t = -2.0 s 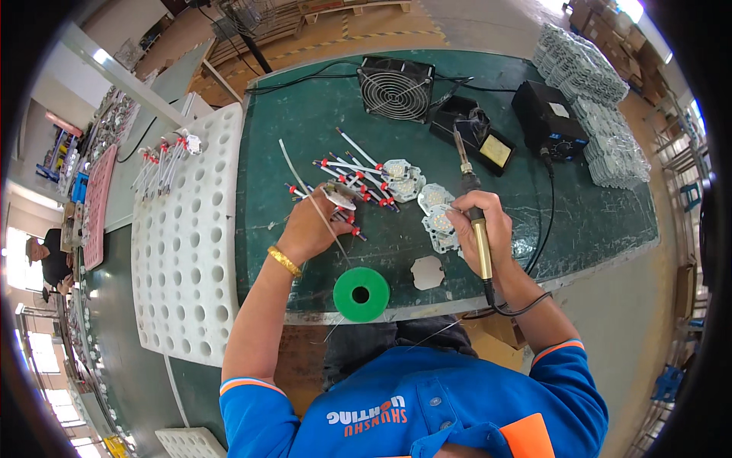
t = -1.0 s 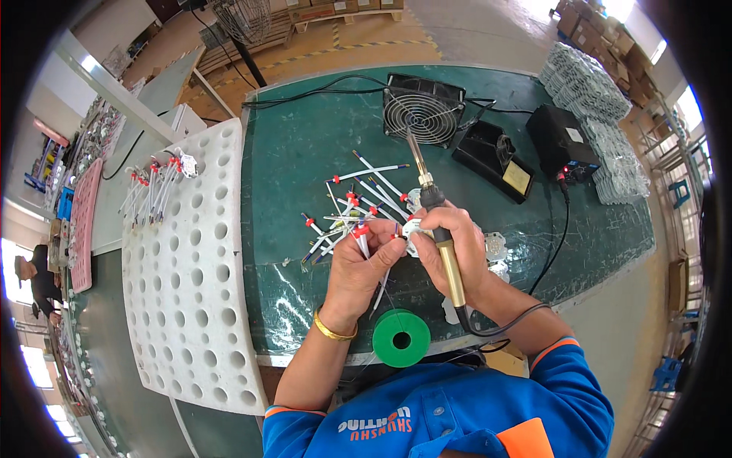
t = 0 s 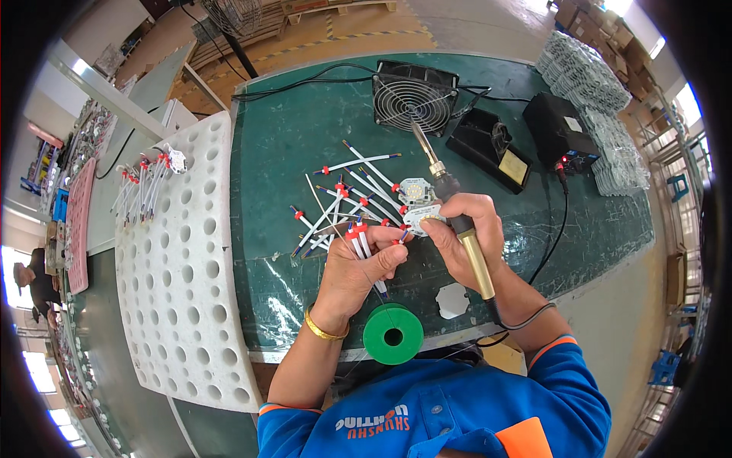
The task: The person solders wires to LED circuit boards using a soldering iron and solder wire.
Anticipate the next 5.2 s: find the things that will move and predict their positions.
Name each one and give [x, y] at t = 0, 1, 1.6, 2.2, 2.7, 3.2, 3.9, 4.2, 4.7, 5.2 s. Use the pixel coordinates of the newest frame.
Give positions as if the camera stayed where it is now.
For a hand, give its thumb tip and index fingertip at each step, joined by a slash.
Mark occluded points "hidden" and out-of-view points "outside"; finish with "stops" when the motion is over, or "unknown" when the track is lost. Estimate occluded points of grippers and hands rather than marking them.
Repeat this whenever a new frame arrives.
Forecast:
soldering iron with gold handle: [456, 213] [452, 215] [444, 220] [482, 201] [457, 243] [445, 244] [437, 247] [433, 250] [433, 249] [440, 245]
bunch of white wires with red clips and LED boards: [356, 235] [354, 236] [359, 239] [310, 220] [256, 203] [259, 199] [257, 203] [257, 204] [257, 205] [264, 200]
white LED circuit board: [424, 219] [421, 224] [414, 232] [366, 190] [313, 152] [320, 145] [317, 147] [317, 148] [317, 151] [324, 153]
left hand: [404, 250]/[403, 234] [401, 243]/[401, 236] [405, 249]/[403, 241] [357, 213]/[359, 219] [305, 186]/[312, 197] [312, 184]/[314, 203] [311, 183]/[316, 185] [311, 187]/[313, 190] [306, 189]/[314, 190] [314, 184]/[314, 199]
right hand: [425, 223]/[447, 208] [423, 227]/[439, 205] [417, 235]/[433, 213] [450, 214]/[462, 193] [452, 268]/[444, 238] [438, 267]/[427, 248] [433, 268]/[419, 252] [429, 264]/[416, 258] [428, 258]/[415, 256] [435, 254]/[426, 253]

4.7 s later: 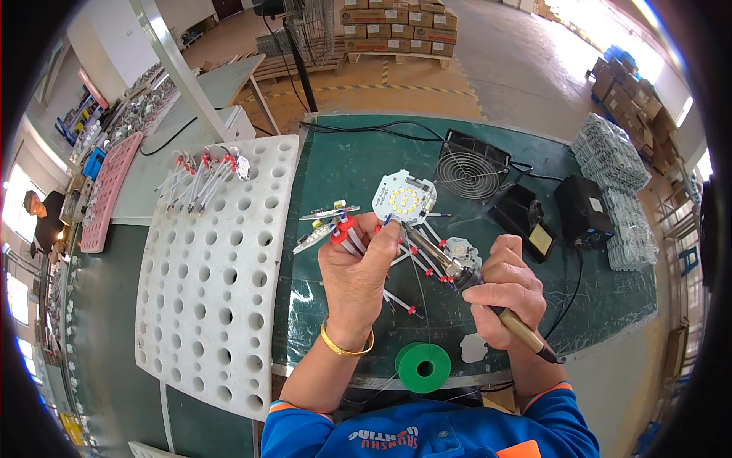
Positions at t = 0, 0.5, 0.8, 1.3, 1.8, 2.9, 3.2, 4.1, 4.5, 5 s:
soldering iron with gold handle: [482, 293] [487, 291] [491, 293] [487, 254] [488, 257] [498, 294] [486, 301] [487, 297] [479, 259] [499, 267]
bunch of white wires with red clips and LED boards: [342, 231] [348, 229] [353, 230] [411, 252] [409, 244] [357, 234] [358, 232] [366, 231] [400, 242] [415, 251]
white LED circuit board: [404, 199] [407, 202] [410, 206] [457, 260] [457, 260] [422, 238] [424, 240] [426, 245] [453, 262] [462, 279]
left hand: [391, 228]/[394, 230] [394, 226]/[391, 238] [396, 232]/[394, 235] [441, 270]/[438, 264] [431, 258]/[440, 249] [395, 243]/[398, 232] [397, 241]/[400, 229] [395, 243]/[405, 237] [423, 252]/[430, 249] [437, 264]/[444, 265]
right hand: [473, 301]/[471, 296] [479, 299]/[480, 295] [482, 301]/[482, 295] [466, 258]/[480, 248] [466, 263]/[479, 263] [486, 318]/[494, 293] [480, 315]/[479, 309] [478, 307]/[477, 305] [460, 272]/[472, 260] [475, 278]/[491, 261]

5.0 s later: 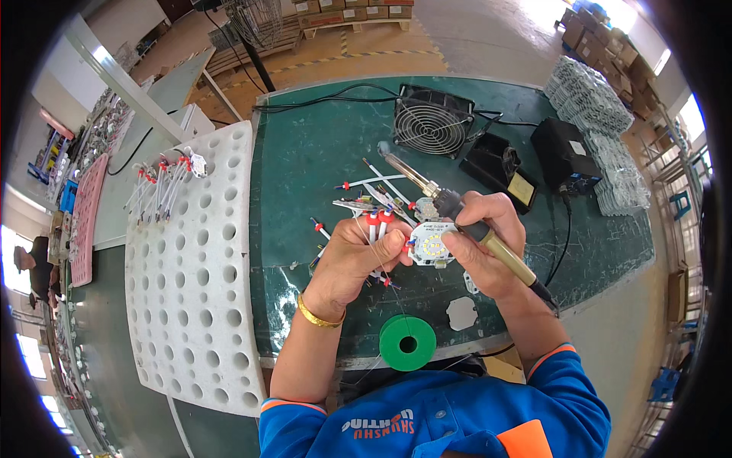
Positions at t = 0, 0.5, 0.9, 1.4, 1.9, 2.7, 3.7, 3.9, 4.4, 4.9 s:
soldering iron with gold handle: [471, 226] [504, 217] [487, 289] [469, 308] [490, 236] [475, 206] [482, 209] [480, 210] [475, 213] [481, 214]
bunch of white wires with red clips and LED boards: [375, 220] [348, 208] [316, 221] [384, 265] [360, 219] [378, 235] [373, 229] [373, 231] stops
white LED circuit board: [431, 244] [359, 187] hidden hidden hidden hidden hidden hidden hidden hidden
white LED circuit board: [462, 313] [462, 313] [462, 313] [457, 312] [452, 255] [429, 212] [438, 212] [437, 213] [430, 217] [436, 215]
left hand: [401, 231]/[412, 230] [316, 208]/[365, 228] [347, 221]/[356, 214] [390, 282]/[387, 272] [381, 217]/[390, 216] [402, 240]/[414, 238] [404, 243]/[407, 231] [403, 238]/[408, 235] [407, 246]/[413, 236] [413, 241]/[415, 235]
right hand: [445, 241]/[462, 220] [482, 223]/[485, 214] [473, 312]/[482, 295] [460, 331]/[462, 317] [460, 249]/[476, 233] [435, 219]/[458, 202] [444, 220]/[466, 204] [443, 221]/[467, 203] [442, 223]/[464, 208] [447, 222]/[468, 212]

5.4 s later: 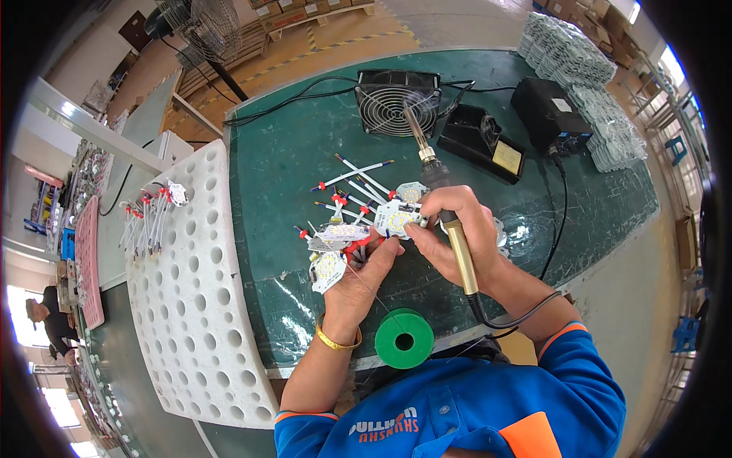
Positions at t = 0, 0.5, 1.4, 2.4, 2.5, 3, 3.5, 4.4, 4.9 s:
soldering iron with gold handle: [445, 206] [444, 204] [439, 265] [439, 258] [436, 256] [455, 207] [437, 212] [437, 224] [467, 252]
bunch of white wires with red clips and LED boards: [345, 246] [340, 238] [273, 244] [273, 245] [275, 242] [326, 232] [336, 232] [340, 235] [284, 243]
white LED circuit board: [397, 219] [389, 212] [315, 193] [316, 192] [317, 191] [383, 205] [404, 224] [403, 231] [355, 229]
left hand: [394, 242]/[389, 237] [383, 238]/[377, 237] [317, 226]/[315, 237] [320, 227]/[319, 235] [320, 223]/[319, 234] [368, 231]/[363, 233] [371, 232]/[380, 217] [380, 238]/[383, 229] [327, 245]/[329, 227]
right hand: [411, 226]/[427, 208] [410, 228]/[426, 206] [450, 302]/[435, 275] [442, 269]/[429, 272] [439, 267]/[426, 269] [450, 231]/[442, 211] [419, 224]/[423, 210] [412, 234]/[425, 227] [475, 301]/[465, 251]

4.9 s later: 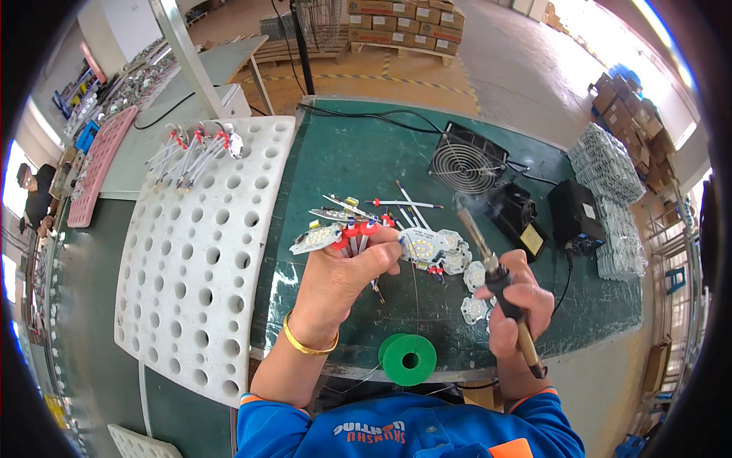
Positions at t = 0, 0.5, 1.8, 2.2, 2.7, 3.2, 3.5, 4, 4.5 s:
soldering iron with gold handle: [503, 291] [484, 299] [493, 283] [482, 262] [486, 270] [515, 272] [488, 311] [487, 307] [516, 280]
bunch of white wires with red clips and LED boards: [351, 232] [353, 227] [370, 232] [398, 242] [398, 252] [360, 232] [321, 227] [344, 214] [364, 203]
white LED circuit board: [420, 245] [427, 241] [436, 252] [453, 263] [451, 278] [359, 208] hidden hidden hidden
white LED circuit board: [475, 309] [475, 309] [475, 309] [475, 309] [475, 309] [475, 309] [475, 309] [478, 297] [477, 283]
left hand: [392, 249]/[396, 235] [392, 243]/[395, 230] [403, 247]/[407, 239] [432, 262]/[437, 253] [431, 268]/[433, 265] [334, 231]/[369, 252] [342, 227]/[353, 222] [364, 226]/[359, 216] [383, 212]/[380, 205]
right hand: [500, 329]/[499, 290] [479, 317]/[480, 305] [486, 302]/[488, 287] [461, 266]/[476, 257] [461, 281]/[474, 267] [493, 281]/[502, 272] [472, 330]/[483, 315] [483, 319]/[480, 314] [484, 293]/[503, 287]

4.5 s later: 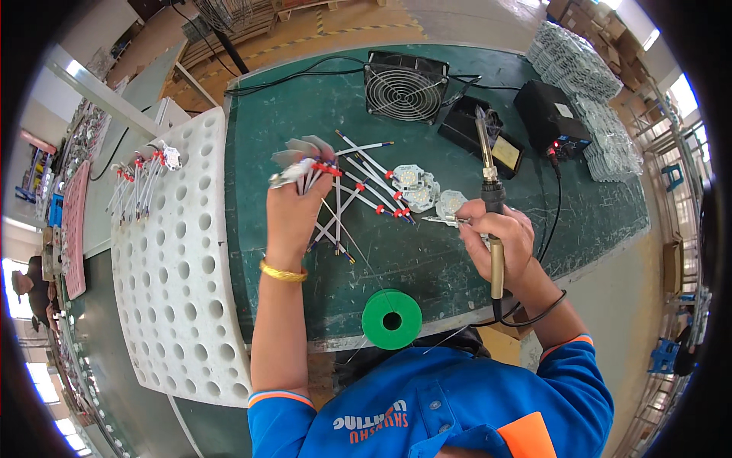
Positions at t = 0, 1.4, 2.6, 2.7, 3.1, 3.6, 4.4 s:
soldering iron with gold handle: [494, 206] [457, 187] [444, 187] [436, 189] [418, 194] [418, 193] [463, 248]
bunch of white wires with red clips and LED boards: [305, 167] [361, 208] [354, 208] [350, 207] [341, 208] [341, 207] [278, 205]
white LED circuit board: [446, 221] [414, 189] [403, 193] [397, 197] [382, 199] [381, 200] [329, 165]
left hand: [327, 169]/[323, 163] [380, 216]/[393, 211] [384, 214]/[388, 209] [382, 216]/[383, 211] [373, 218]/[371, 212] [377, 218]/[373, 211] [318, 194]/[314, 209]
right hand: [462, 228]/[478, 219] [425, 191]/[443, 182] [419, 186]/[433, 180] [409, 191]/[422, 181] [391, 202]/[399, 192] [397, 201]/[400, 190] [467, 317]/[452, 258]

